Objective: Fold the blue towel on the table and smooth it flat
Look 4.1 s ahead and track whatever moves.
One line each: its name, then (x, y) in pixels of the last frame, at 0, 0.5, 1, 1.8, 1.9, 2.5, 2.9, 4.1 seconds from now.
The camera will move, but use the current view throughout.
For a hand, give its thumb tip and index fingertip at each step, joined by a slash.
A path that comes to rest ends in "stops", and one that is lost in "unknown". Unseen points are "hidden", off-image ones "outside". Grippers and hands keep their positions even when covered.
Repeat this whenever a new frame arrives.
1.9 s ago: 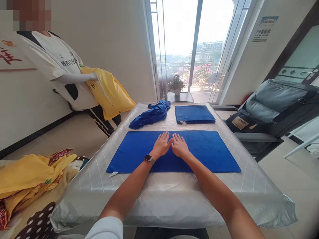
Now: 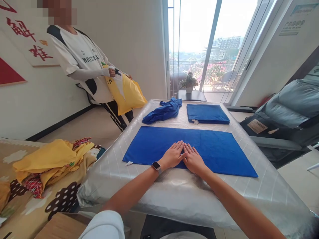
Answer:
left hand: (187, 154)/(186, 144) (164, 155)/(164, 145) (139, 156)/(136, 146) (188, 147)/(186, 138) (189, 148)/(187, 139) (186, 147)/(182, 139) (154, 142)/(149, 136) (186, 133)/(182, 128)
right hand: (182, 155)/(181, 145) (201, 159)/(202, 148) (234, 162)/(237, 154) (184, 147)/(184, 139) (182, 149)/(183, 140) (186, 147)/(189, 140) (217, 148)/(220, 141) (183, 135)/(184, 129)

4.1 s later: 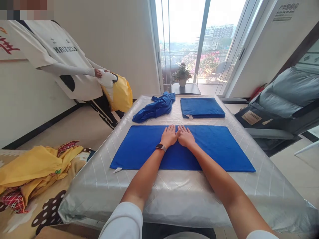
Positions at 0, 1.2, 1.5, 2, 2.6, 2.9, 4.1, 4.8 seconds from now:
left hand: (180, 130)/(176, 125) (140, 128)/(135, 125) (136, 128)/(132, 126) (139, 127)/(140, 125) (144, 132)/(152, 129) (145, 133)/(152, 130) (145, 133)/(153, 129) (160, 133)/(163, 129)
right hand: (177, 132)/(178, 126) (218, 129)/(223, 126) (220, 129)/(223, 126) (218, 128)/(216, 128) (214, 131)/(206, 128) (217, 133)/(207, 131) (217, 135)/(209, 136) (215, 133)/(209, 132)

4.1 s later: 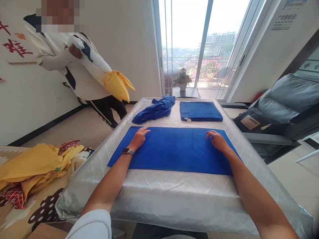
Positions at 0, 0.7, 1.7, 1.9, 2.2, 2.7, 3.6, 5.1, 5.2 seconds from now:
left hand: (143, 134)/(152, 131) (158, 135)/(161, 131) (178, 130)/(176, 128) (179, 131)/(176, 128) (175, 131)/(172, 127) (137, 129)/(133, 126) (136, 128)/(132, 126) (179, 155)/(177, 143) (180, 155)/(177, 143)
right hand: (213, 139)/(206, 139) (212, 136)/(206, 135) (175, 132)/(178, 128) (174, 133)/(177, 128) (180, 132)/(184, 127) (217, 133)/(222, 130) (217, 133)/(221, 130) (173, 152)/(176, 143) (173, 152)/(176, 143)

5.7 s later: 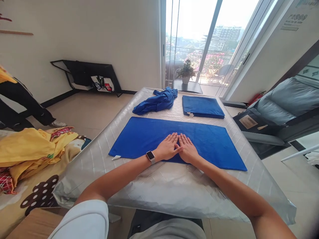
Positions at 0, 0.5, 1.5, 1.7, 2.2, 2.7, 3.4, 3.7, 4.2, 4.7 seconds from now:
left hand: (183, 147)/(179, 136) (135, 145)/(130, 136) (180, 117)/(181, 117) (181, 118)/(181, 119) (181, 122)/(179, 120) (153, 120)/(149, 116) (139, 119)/(135, 115) (140, 119)/(135, 115) (140, 118)/(135, 115) (141, 117)/(138, 114)
right hand: (175, 145)/(179, 136) (218, 150)/(222, 143) unknown

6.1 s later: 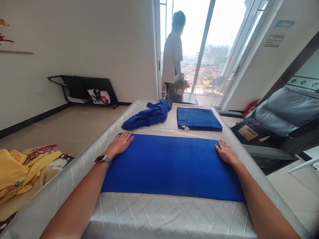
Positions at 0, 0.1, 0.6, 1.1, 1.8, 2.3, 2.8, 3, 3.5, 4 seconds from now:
left hand: (131, 138)/(130, 133) (130, 138)/(128, 132) (128, 137)/(126, 132) (129, 137)/(125, 132) (129, 137)/(126, 132) (155, 143)/(156, 137) (174, 145)/(171, 138) (161, 143)/(159, 136) (129, 139)/(126, 133) (129, 138)/(126, 133)
right hand: (216, 146)/(219, 141) (215, 146)/(218, 141) (216, 146)/(219, 140) (215, 145)/(219, 140) (215, 145)/(218, 140) (193, 144)/(193, 138) (171, 145)/(174, 139) (188, 146)/(191, 139) (218, 148)/(221, 142) (219, 148)/(221, 142)

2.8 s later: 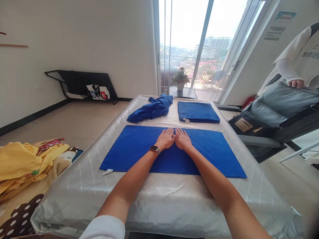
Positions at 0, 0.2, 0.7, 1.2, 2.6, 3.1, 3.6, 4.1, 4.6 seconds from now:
left hand: (177, 135)/(174, 130) (165, 133)/(162, 128) (135, 130)/(131, 126) (135, 129)/(132, 125) (130, 140)/(123, 135) (129, 140)/(122, 135) (177, 152)/(175, 141) (146, 150)/(143, 141) (125, 153)/(122, 143)
right hand: (174, 135)/(176, 130) (189, 135)/(191, 130) (216, 137)/(218, 133) (216, 137)/(219, 133) (220, 145)/(224, 140) (220, 145)/(223, 139) (173, 153)/(175, 143) (202, 154)/(203, 145) (222, 154)/(224, 146)

